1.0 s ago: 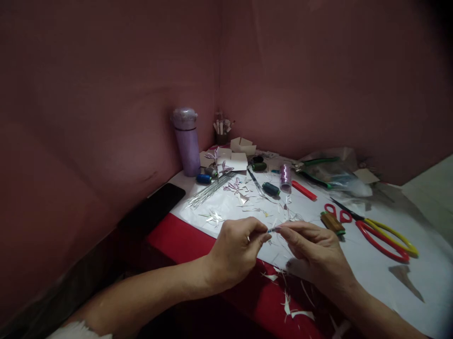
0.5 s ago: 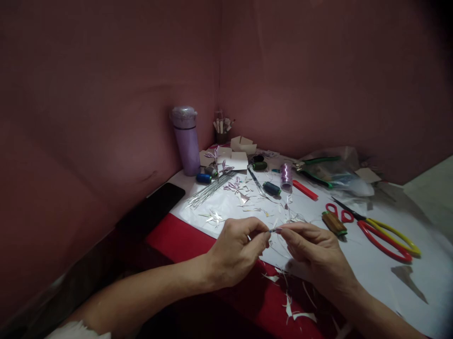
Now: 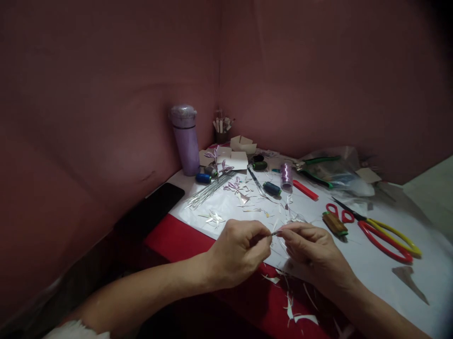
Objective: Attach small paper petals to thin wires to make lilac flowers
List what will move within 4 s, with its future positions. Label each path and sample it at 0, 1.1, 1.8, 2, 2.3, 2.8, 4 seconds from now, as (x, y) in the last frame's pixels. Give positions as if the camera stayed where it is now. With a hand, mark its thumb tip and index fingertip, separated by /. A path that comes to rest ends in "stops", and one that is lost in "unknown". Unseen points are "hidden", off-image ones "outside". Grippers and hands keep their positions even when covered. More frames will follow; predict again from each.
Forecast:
thin wire with purple thread-wrapped petal: (276, 234) (269, 226) (273, 223) (271, 229) (284, 236) (293, 245) (278, 223)
left hand: (267, 241)/(273, 249) (263, 230)/(262, 239) (269, 228)/(263, 233) (267, 231)/(265, 239) (277, 239)/(271, 244) (282, 246)/(277, 250) (276, 226)/(272, 235)
right hand: (279, 229)/(277, 236) (269, 237)/(263, 239) (271, 234)/(273, 242) (273, 241)/(268, 239) (276, 233)/(278, 238) (281, 232)/(285, 238) (277, 249)/(266, 248)

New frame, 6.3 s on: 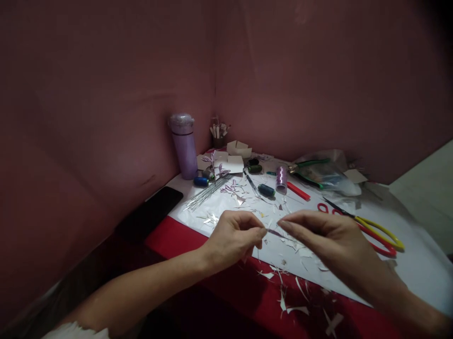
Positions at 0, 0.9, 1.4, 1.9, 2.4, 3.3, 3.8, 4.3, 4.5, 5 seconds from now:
thin wire with purple thread-wrapped petal: (275, 233) (279, 244) (268, 224) (268, 221) (272, 229) (262, 222) (270, 229) (264, 226) (274, 230) (272, 228)
left hand: (270, 230)/(267, 238) (276, 240)/(270, 246) (264, 224)/(263, 231) (263, 223)/(263, 230) (264, 227)/(264, 234) (261, 220)/(256, 227) (265, 227)/(258, 232) (263, 226)/(262, 232) (269, 228)/(266, 234) (268, 228)/(267, 234)
right hand: (278, 226)/(276, 230) (274, 228)/(277, 234) (267, 240)/(264, 245) (263, 235)/(260, 243) (268, 226)/(269, 235) (256, 242)/(251, 249) (272, 233)/(262, 232) (270, 237)/(260, 237) (270, 218)/(270, 228) (271, 226)/(270, 233)

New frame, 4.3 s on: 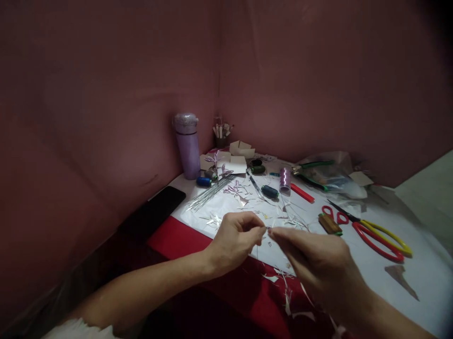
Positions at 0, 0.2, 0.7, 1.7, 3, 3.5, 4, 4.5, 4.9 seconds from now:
thin wire with purple thread-wrapped petal: (270, 229) (280, 233) (278, 231) (285, 228) (291, 240) (278, 232) (284, 232) (279, 230) (287, 246)
left hand: (269, 228)/(268, 235) (275, 231)/(271, 237) (274, 231)/(273, 237) (282, 227)/(279, 234) (287, 235)/(281, 242) (278, 232)/(277, 240) (282, 230)/(278, 238) (271, 231)/(274, 239) (281, 242)/(280, 247)
right hand: (275, 241)/(265, 240) (275, 221)/(275, 230) (277, 229)/(275, 236) (275, 236)/(272, 246) (285, 221)/(283, 228) (279, 239)/(278, 250) (275, 235)/(276, 248) (271, 238)/(278, 260) (282, 230)/(287, 245)

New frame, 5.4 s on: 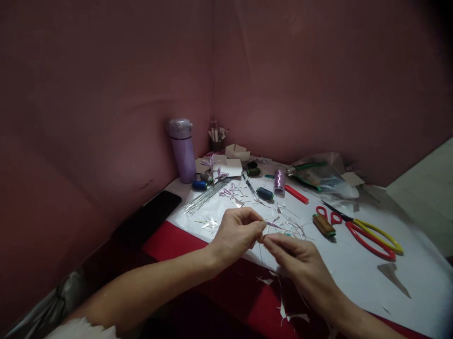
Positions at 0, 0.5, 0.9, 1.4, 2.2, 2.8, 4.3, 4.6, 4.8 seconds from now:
thin wire with purple thread-wrapped petal: (273, 225) (283, 227) (280, 234) (286, 241) (267, 213) (268, 212) (245, 202) (261, 210) (282, 225)
left hand: (267, 223)/(266, 230) (278, 225)/(275, 231) (276, 231)/(273, 237) (282, 236)/(275, 241) (264, 210)/(255, 215) (263, 214)/(262, 217) (242, 205)/(239, 207) (259, 214)/(255, 216) (280, 226)/(276, 232)
right hand: (266, 240)/(263, 252) (269, 228)/(268, 242) (282, 217)/(281, 224) (274, 228)/(271, 235) (289, 230)/(282, 228) (282, 234)/(279, 238) unknown

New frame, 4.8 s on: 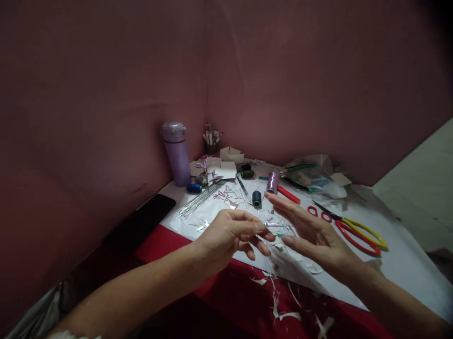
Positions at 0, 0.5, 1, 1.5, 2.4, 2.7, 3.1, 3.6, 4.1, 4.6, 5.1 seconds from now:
thin wire with purple thread-wrapped petal: (272, 225) (257, 214) (272, 237) (270, 234) (272, 244) (263, 224) (278, 245) (266, 237) (265, 222) (282, 244) (276, 235)
left hand: (269, 226)/(267, 232) (252, 219)/(250, 221) (266, 235)/(263, 242) (268, 232)/(267, 240) (266, 240)/(266, 245) (259, 223)/(258, 231) (272, 240)/(270, 247) (257, 237)/(261, 244) (260, 222)/(261, 230) (282, 242)/(277, 246) (271, 234)/(271, 240)
right hand: (280, 235)/(270, 198) (268, 229)/(260, 226) (258, 217)/(261, 226) (262, 214)/(263, 223) (270, 220)/(270, 227) (258, 249)/(253, 260) (270, 222)/(270, 230) (268, 241)/(264, 248) (262, 244)/(258, 247) (271, 228)/(275, 238) (267, 232)/(267, 238)

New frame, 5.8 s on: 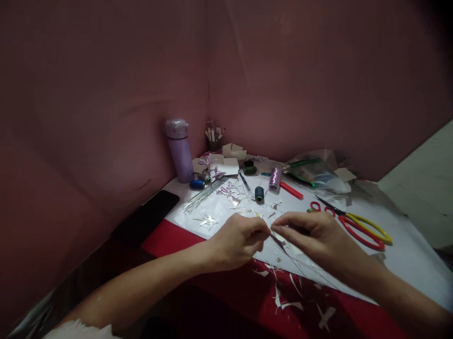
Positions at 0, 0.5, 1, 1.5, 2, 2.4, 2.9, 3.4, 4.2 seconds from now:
thin wire with purple thread-wrapped petal: (277, 241) (276, 226) (286, 225) (286, 238) (291, 242) (292, 239) (286, 229) (286, 226) (292, 227)
left hand: (265, 237)/(270, 244) (268, 224)/(270, 231) (282, 221)/(279, 228) (279, 235)/(280, 240) (275, 240)/(285, 242) (287, 233)/(284, 237) (279, 227)/(280, 230) (283, 222)/(284, 227) (287, 222)/(287, 227)
right hand: (274, 230)/(271, 236) (272, 229)/(270, 224) (280, 223)/(278, 223) (290, 226)/(285, 227) (285, 227)/(287, 235) (279, 226)/(280, 231) (279, 231)/(278, 232) (277, 228)/(275, 231) (282, 229)/(271, 216)

